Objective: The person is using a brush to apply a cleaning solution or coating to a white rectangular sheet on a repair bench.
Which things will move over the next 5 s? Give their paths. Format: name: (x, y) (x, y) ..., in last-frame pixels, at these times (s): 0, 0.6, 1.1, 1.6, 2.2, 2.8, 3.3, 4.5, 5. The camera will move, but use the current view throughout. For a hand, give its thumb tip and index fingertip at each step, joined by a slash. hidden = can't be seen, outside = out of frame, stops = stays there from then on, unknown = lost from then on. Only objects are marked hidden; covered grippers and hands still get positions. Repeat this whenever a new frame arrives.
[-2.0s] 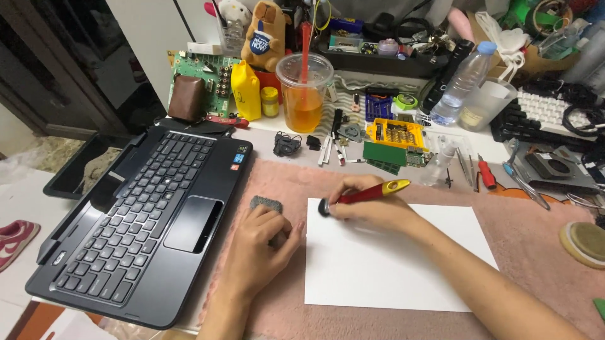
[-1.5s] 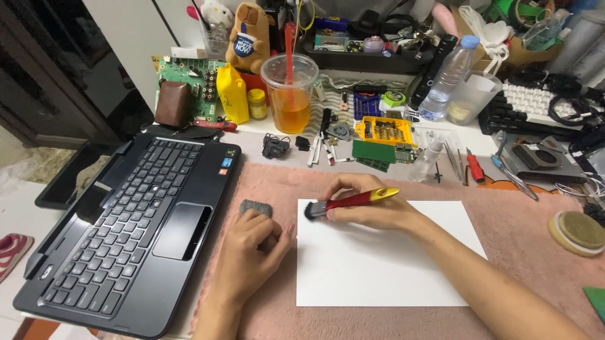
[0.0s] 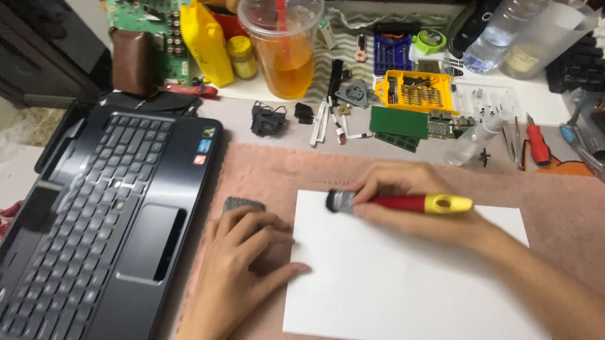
red and yellow handled brush: (399, 203) (442, 203) (467, 214) (493, 207) (490, 225) (523, 213) (522, 227) (556, 231) (591, 224)
left hand: (309, 270)/(294, 246) (298, 246)/(295, 245) (287, 204)/(294, 197) (289, 197)/(296, 188) (295, 197)/(293, 179) (296, 205)/(297, 195) (297, 204)/(296, 197) stops
right hand: (360, 214)/(356, 214) (392, 214)/(387, 211) (416, 226)/(413, 226) (431, 215)/(432, 213) (436, 228)/(440, 230) (460, 218)/(463, 216) (465, 229)/(467, 228) (491, 233)/(499, 234) (511, 231)/(523, 232)

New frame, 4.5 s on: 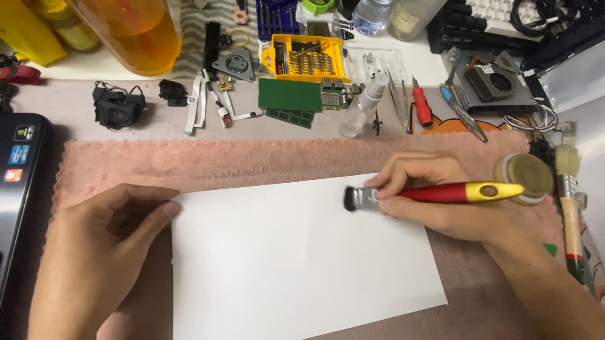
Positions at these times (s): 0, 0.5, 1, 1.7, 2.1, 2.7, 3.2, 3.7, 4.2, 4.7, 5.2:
red and yellow handled brush: (434, 194) (460, 182) (468, 167) (482, 178) (485, 171) (235, 223) (245, 233) (272, 218) (294, 205) (295, 215) (320, 213)
left hand: (175, 210)/(175, 205) (172, 211)/(174, 203) (171, 211)/(173, 203) (172, 209)/(177, 202) (171, 204)/(184, 196) (169, 206)/(178, 196) (167, 207)/(175, 198) (173, 203)/(180, 195) (175, 204)/(183, 189) stops
right hand: (383, 205)/(389, 204) (400, 198)/(409, 198) (408, 183)/(415, 183) (427, 191)/(433, 192) (432, 180)/(432, 182) (197, 244)/(194, 241) (205, 255)/(205, 254) (232, 248)/(236, 244) (257, 239)/(256, 227) (262, 245)/(261, 235) (283, 246)/(282, 236)

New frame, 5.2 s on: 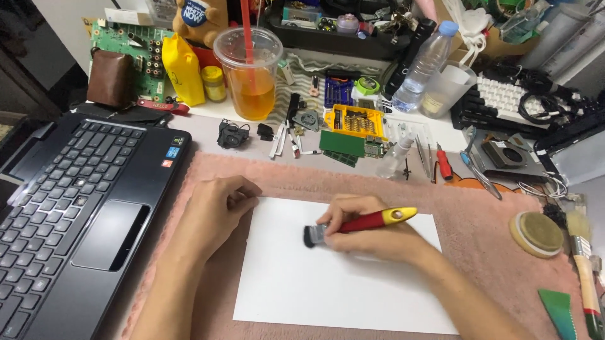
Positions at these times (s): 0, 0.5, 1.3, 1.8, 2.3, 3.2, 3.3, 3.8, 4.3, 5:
red and yellow handled brush: (360, 223) (392, 220) (418, 227) (430, 225) (442, 240) (495, 240) (482, 243) (506, 250) (319, 239) (334, 253)
right hand: (329, 244)/(329, 237) (358, 242)/(355, 234) (378, 246)/(378, 238) (390, 238)/(397, 239) (404, 251)/(412, 250) (439, 249)/(451, 251) (436, 246)/(446, 250) (451, 253)/(468, 259) (284, 245)/(284, 242) (295, 265)/(299, 266)

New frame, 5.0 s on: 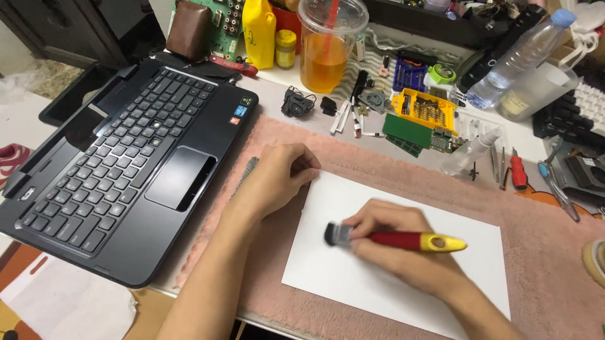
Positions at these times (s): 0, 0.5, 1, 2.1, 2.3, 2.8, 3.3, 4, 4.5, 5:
red and yellow handled brush: (395, 240) (405, 238) (423, 256) (486, 265) (524, 269) (525, 276) (556, 300) (567, 305) (351, 269) (392, 277)
left hand: (315, 173)/(316, 174) (316, 175)/(316, 176) (316, 174)/(318, 175) (318, 174)/(316, 173) (318, 174)/(316, 174) (318, 175)/(315, 173) (316, 173)/(312, 172) (323, 183)/(322, 167) stops
right hand: (351, 243)/(355, 246) (363, 241)/(365, 244) (382, 258)/(391, 262) (441, 264)/(455, 273) (465, 270)/(480, 279) (473, 268)/(486, 280) (498, 293)/(512, 302) (499, 281)/(500, 277) (316, 262)/(317, 265) (343, 272)/(348, 277)

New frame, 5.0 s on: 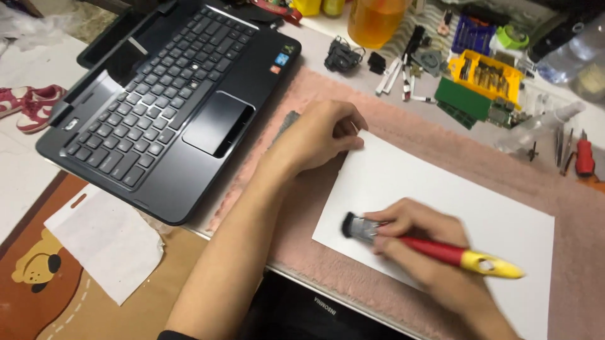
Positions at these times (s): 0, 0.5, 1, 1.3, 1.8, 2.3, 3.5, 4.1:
red and yellow handled brush: (431, 249) (487, 248) (486, 263) (537, 280) (556, 309) outside (470, 240) (420, 244)
left hand: (363, 146)/(363, 134) (361, 146)/(363, 134) (360, 143)/(359, 132) (361, 140)/(354, 133) (360, 142)/(355, 133) (353, 141)/(349, 129) (354, 129)/(352, 120) (356, 135)/(358, 127)
right hand: (376, 238)/(382, 244) (420, 238)/(428, 246) (437, 248)/(446, 256) (471, 266)/(486, 276) (491, 294)/(507, 303) (552, 314)/(566, 325) (416, 224)/(417, 227) (371, 237)/(375, 248)

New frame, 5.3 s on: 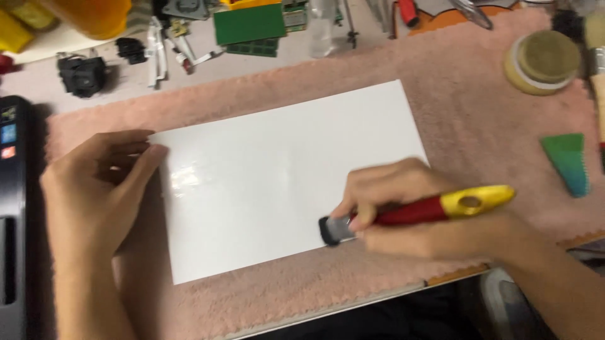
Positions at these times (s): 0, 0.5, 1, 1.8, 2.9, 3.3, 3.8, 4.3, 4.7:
red and yellow handled brush: (416, 212) (469, 185) (539, 172) (306, 232) (195, 241) (391, 169) (464, 139) (224, 200) (485, 123)
left hand: (157, 151)/(149, 141) (151, 148)/(140, 136) (155, 155)/(149, 140) (162, 154)/(156, 140) (149, 238)/(153, 223) (117, 227)/(120, 206) (144, 220)/(144, 209) (151, 224)/(149, 221) (156, 223)/(154, 220)
right hand: (359, 235)/(374, 242) (407, 206)/(415, 208) (440, 188)/(447, 183) (251, 259)/(263, 253) (172, 269)/(176, 266) (340, 195)/(347, 193) (387, 164)/(394, 159) (199, 230)/(205, 232) (417, 149)/(422, 148)

